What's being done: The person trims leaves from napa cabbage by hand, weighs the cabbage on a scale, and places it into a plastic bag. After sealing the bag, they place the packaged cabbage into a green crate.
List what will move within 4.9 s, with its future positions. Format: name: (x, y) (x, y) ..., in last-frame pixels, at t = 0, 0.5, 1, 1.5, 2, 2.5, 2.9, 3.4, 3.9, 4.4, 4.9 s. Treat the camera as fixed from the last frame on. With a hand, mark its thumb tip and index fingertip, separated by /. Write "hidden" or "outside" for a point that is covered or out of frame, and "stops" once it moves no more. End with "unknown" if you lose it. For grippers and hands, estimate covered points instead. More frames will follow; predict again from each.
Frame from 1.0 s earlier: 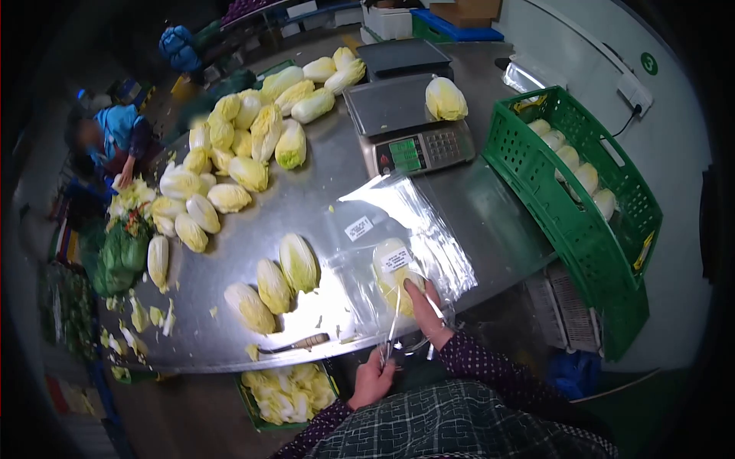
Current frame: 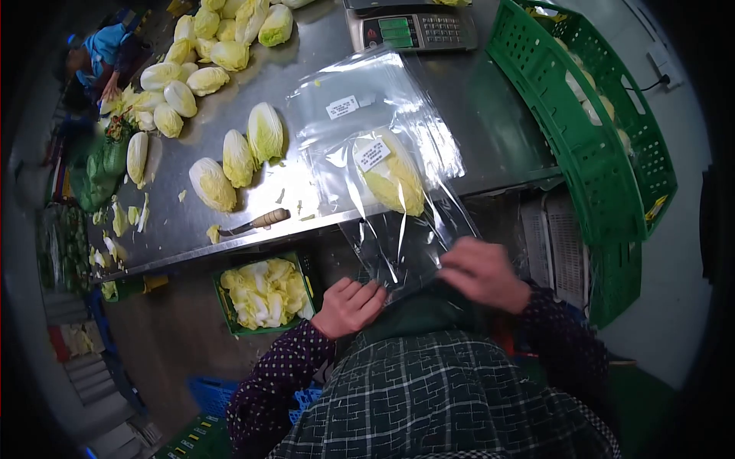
napa cabbage in labeled clear bag: (392, 174) (389, 173) (391, 174) (387, 172) (388, 177) (388, 180) (371, 162) (654, 89) (646, 170) (632, 181) (635, 180)
left hand: (377, 299)/(382, 289) (373, 291)/(373, 287) (379, 293)/(379, 287) (369, 308)/(374, 298) (333, 232)/(357, 230) (343, 210)/(338, 219) (348, 179)/(351, 147) (438, 82)/(459, 102) (478, 84)/(485, 104) (473, 80)/(480, 99) (459, 91)/(465, 107)
right hand: (446, 272)/(450, 261) (444, 303)/(446, 294) (407, 298)/(404, 284) (544, 301)/(540, 294) (456, 197)/(454, 197) (425, 174)/(434, 180) (402, 167)/(397, 138) (646, 109)/(662, 109) (650, 160)/(647, 173) (642, 177)/(649, 189) (625, 140)/(628, 139)

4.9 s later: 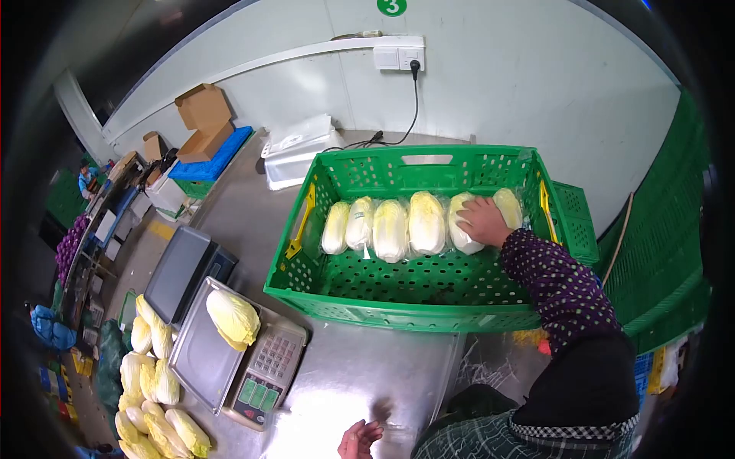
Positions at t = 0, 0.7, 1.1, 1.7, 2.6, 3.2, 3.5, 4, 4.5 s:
pale yellow napa cabbage: (233, 318) (233, 318) (233, 318) (233, 318) (240, 355) (370, 428) (400, 458) outside outside
left hand: (350, 435)/(363, 423) (347, 444)/(359, 432) outside/(342, 447) (347, 450)/(345, 440) (232, 383)/(230, 369) outside outside outside outside
right hand: (468, 218)/(468, 210) (380, 257)/(374, 232) (389, 253)/(379, 230) (359, 242)/(341, 234) (252, 371)/(238, 331) (390, 435)/(371, 427) outside/(397, 453) outside outside

